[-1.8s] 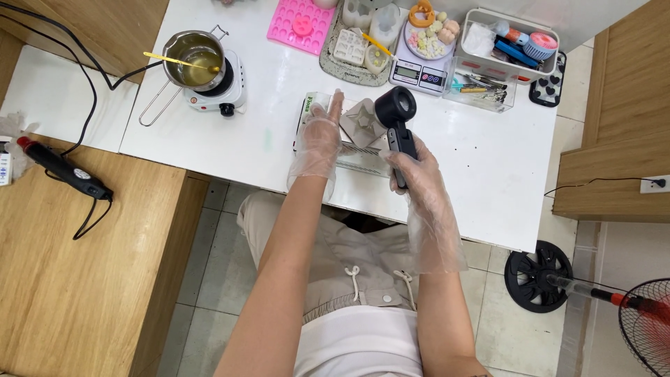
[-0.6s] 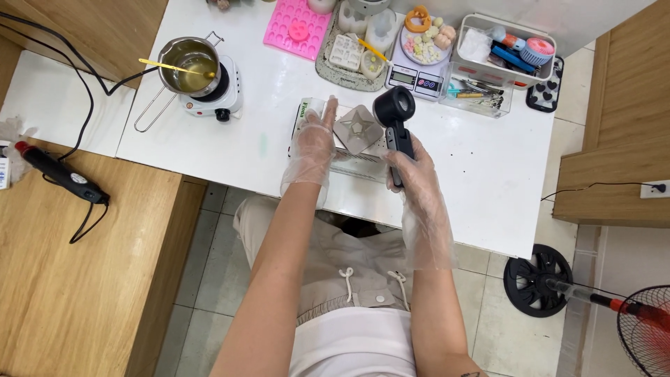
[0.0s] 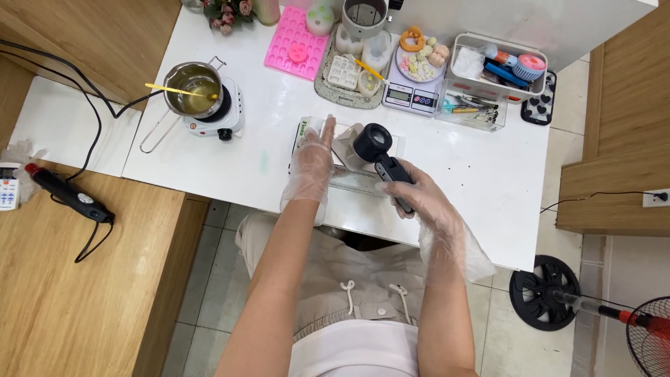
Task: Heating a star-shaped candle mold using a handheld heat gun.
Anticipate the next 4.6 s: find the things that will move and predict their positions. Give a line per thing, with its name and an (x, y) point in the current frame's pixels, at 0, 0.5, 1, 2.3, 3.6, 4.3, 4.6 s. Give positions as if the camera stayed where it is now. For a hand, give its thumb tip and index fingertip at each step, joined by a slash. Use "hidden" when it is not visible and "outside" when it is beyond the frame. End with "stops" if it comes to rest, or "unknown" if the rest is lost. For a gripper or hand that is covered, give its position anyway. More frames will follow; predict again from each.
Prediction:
black handheld blower with round head: (385, 164) (402, 162) (407, 152) (393, 160) (389, 149) (381, 146) (380, 144)
right hand: (383, 185)/(382, 166) (400, 179)/(398, 172) (402, 169)/(401, 162) (387, 181)/(389, 162) (385, 165)/(385, 162) (379, 159)/(379, 158) (376, 158)/(377, 156)

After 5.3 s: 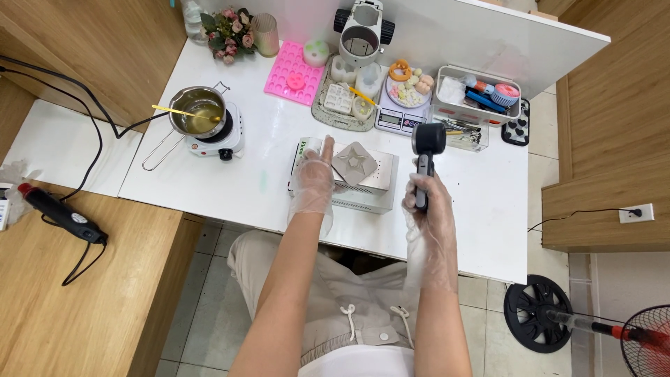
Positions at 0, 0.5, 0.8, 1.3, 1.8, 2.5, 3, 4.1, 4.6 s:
black handheld blower with round head: (425, 162) (406, 190) (417, 181) (410, 182) (415, 182) (417, 179) (383, 188) (403, 176) (391, 182)
left hand: (332, 190)/(330, 135) (330, 189)/(328, 136) (330, 192)/(326, 137) (329, 188)/(329, 138) (331, 188)/(332, 138) (335, 191)/(327, 133) (334, 186)/(331, 134) (320, 178)/(326, 134) (323, 174)/(330, 136)
right hand: (416, 177)/(414, 163) (403, 204)/(395, 198) (410, 192)/(404, 186) (401, 190)/(397, 190) (406, 190)/(402, 190) (409, 187)/(405, 184) (375, 202)/(380, 201) (394, 187)/(394, 185) (381, 193)/(384, 193)

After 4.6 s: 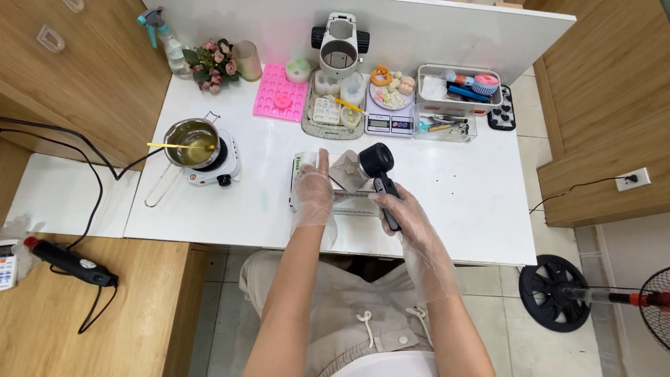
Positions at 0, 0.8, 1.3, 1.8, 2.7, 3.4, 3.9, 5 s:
black handheld blower with round head: (383, 184) (388, 180) (373, 187) (395, 178) (390, 175) (366, 194) (381, 190) (382, 185)
left hand: (318, 185)/(320, 147) (324, 195)/(316, 147) (321, 193)/(318, 149) (316, 190)/(317, 150) (314, 192)/(316, 153) (317, 195)/(314, 151) (314, 194)/(313, 151) (320, 199)/(314, 150)
right hand: (375, 196)/(379, 195) (381, 191)/(381, 190) (365, 199)/(365, 194) (385, 193)/(387, 187) (377, 190)/(384, 179) (362, 216)/(363, 194) (372, 205)/(375, 197) (374, 196)/(376, 193)

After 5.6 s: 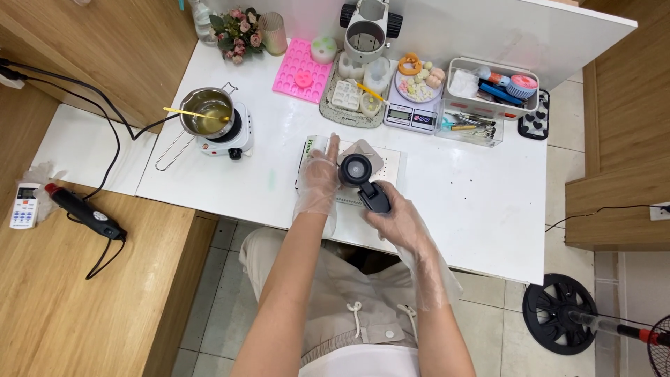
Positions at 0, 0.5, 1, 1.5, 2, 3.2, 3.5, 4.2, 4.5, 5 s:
black handheld blower with round head: (366, 188) (396, 178) (402, 176) (406, 174) (374, 182) (404, 166) (394, 177) (399, 174) (399, 173) (394, 171)
right hand: (364, 214)/(372, 187) (386, 190)/(388, 182) (393, 188)/(394, 182) (389, 188)/(400, 173) (372, 207)/(384, 176) (391, 183)/(396, 166) (383, 190)/(387, 181) (389, 186)/(392, 176) (388, 187)/(390, 181) (379, 192)/(390, 167)

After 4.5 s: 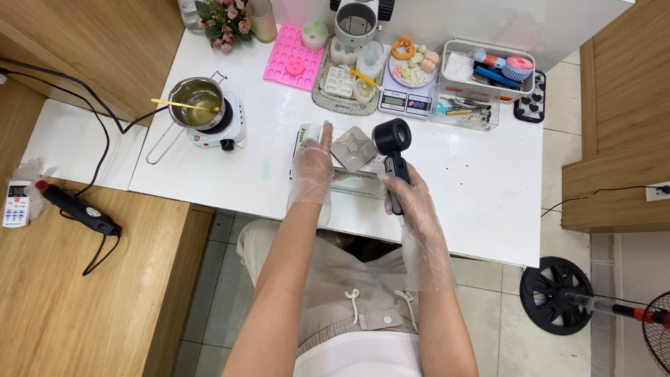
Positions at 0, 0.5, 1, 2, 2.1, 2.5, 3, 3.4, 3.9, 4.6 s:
black handheld blower with round head: (395, 162) (390, 160) (382, 166) (408, 152) (406, 157) (394, 164) (389, 170) (396, 159) (371, 172) (375, 169)
left hand: (320, 164)/(327, 122) (323, 165)/(328, 121) (326, 169)/(327, 121) (340, 181)/(326, 119) (338, 180)/(326, 119) (325, 169)/(326, 123) (333, 179)/(323, 121) (334, 180)/(323, 121) (333, 177)/(323, 122) (323, 168)/(324, 124)
right hand: (383, 176)/(386, 170) (375, 182)/(386, 156) (372, 189)/(381, 164) (398, 169)/(395, 151) (396, 171)/(393, 155) (385, 178)/(384, 169) (379, 183)/(381, 176) (383, 177)/(390, 158) (365, 197)/(378, 168) (369, 194)/(379, 168)

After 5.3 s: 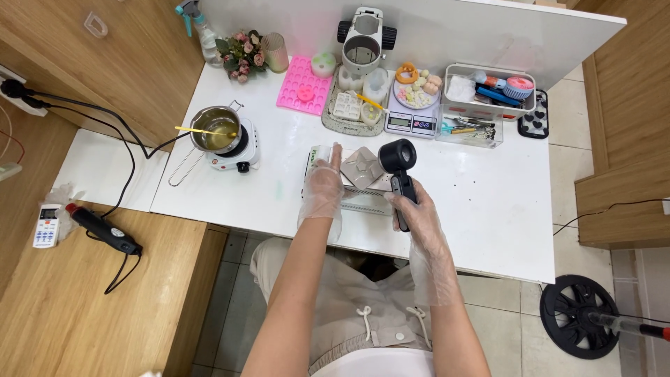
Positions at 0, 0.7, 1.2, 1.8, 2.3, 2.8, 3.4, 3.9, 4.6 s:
black handheld blower with round head: (401, 181) (398, 182) (397, 173) (384, 179) (384, 185) (404, 177) (405, 180) (402, 181) (387, 188)
right hand: (388, 195)/(393, 188) (389, 196)/(391, 188) (383, 192)/(395, 170) (375, 205)/(390, 176) (380, 211)/(388, 185) (393, 193)/(395, 181) (395, 195)/(400, 192) (389, 198)/(395, 186) (380, 214)/(391, 184)

